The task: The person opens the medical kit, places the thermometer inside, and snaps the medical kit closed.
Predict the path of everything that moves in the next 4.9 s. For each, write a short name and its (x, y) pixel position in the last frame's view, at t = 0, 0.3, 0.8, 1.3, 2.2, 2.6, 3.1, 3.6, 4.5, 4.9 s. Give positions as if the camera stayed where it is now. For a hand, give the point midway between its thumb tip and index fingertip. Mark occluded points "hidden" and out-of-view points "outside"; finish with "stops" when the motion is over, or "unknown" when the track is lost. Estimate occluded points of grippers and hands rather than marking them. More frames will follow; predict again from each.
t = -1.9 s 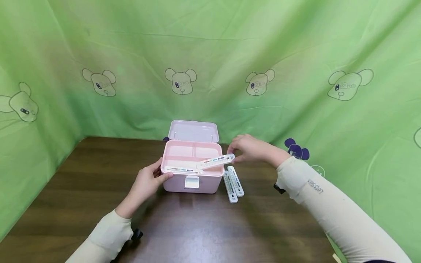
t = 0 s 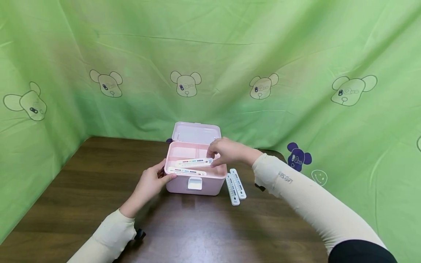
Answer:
right hand: (221, 163) (216, 164) (215, 165) (215, 168) (215, 166) (215, 166) (216, 168) (227, 156) (251, 173) (253, 181)

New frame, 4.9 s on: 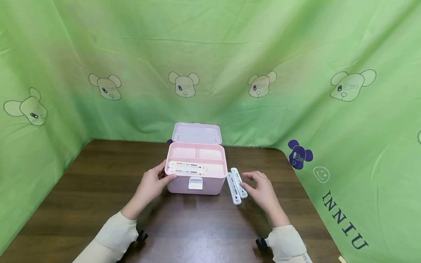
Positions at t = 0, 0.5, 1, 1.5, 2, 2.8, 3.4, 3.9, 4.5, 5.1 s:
white thermometer case: (239, 183) (239, 183) (239, 183) (239, 182) (239, 183) (240, 181) (244, 176) (248, 165) (243, 163) (235, 166)
right hand: (253, 180) (254, 185) (257, 187) (255, 192) (254, 193) (257, 194) (266, 187) (271, 175) (269, 170) (261, 168)

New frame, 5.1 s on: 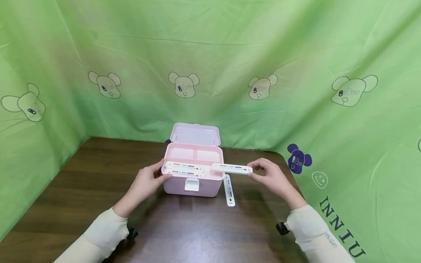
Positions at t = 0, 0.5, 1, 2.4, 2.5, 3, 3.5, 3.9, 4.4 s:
white thermometer case: (232, 169) (224, 169) (217, 171) (199, 171) (197, 170) (191, 172) (185, 173) stops
right hand: (259, 171) (251, 169) (244, 169) (228, 171) (227, 171) (221, 174) (216, 175) (217, 172) (237, 165)

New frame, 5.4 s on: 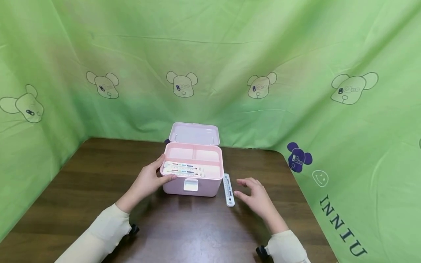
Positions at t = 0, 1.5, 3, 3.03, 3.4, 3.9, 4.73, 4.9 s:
white thermometer case: (228, 190) (228, 189) (240, 175) (241, 174) (246, 171) (243, 165) (229, 168) (226, 168)
right hand: (247, 186) (240, 203) (262, 186) (263, 185) (268, 181) (267, 174) (255, 170) (253, 169)

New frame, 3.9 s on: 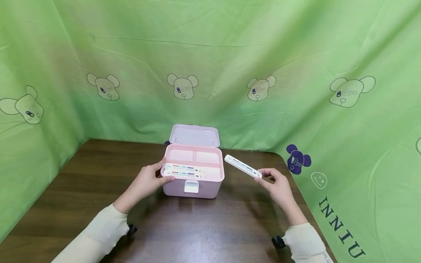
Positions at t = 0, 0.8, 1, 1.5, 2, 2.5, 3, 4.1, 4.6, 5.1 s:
white thermometer case: (243, 167) (229, 170) (226, 169) (218, 167) (216, 165) (212, 165) (203, 165) (195, 166) (191, 168) (186, 167)
right hand: (267, 175) (255, 172) (253, 170) (244, 166) (240, 162) (238, 165) (231, 165) (225, 167) (222, 169) (215, 170)

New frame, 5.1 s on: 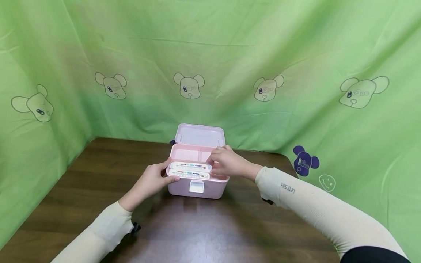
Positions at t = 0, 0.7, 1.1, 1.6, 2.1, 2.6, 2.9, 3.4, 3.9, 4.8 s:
left hand: (187, 167) (187, 168) (186, 167) (187, 167) (183, 155) (182, 149) (185, 145) (187, 143) stops
right hand: (221, 170) (219, 170) (219, 169) (223, 163) (234, 157) (239, 152) (239, 149) (237, 148) (236, 147) (237, 145)

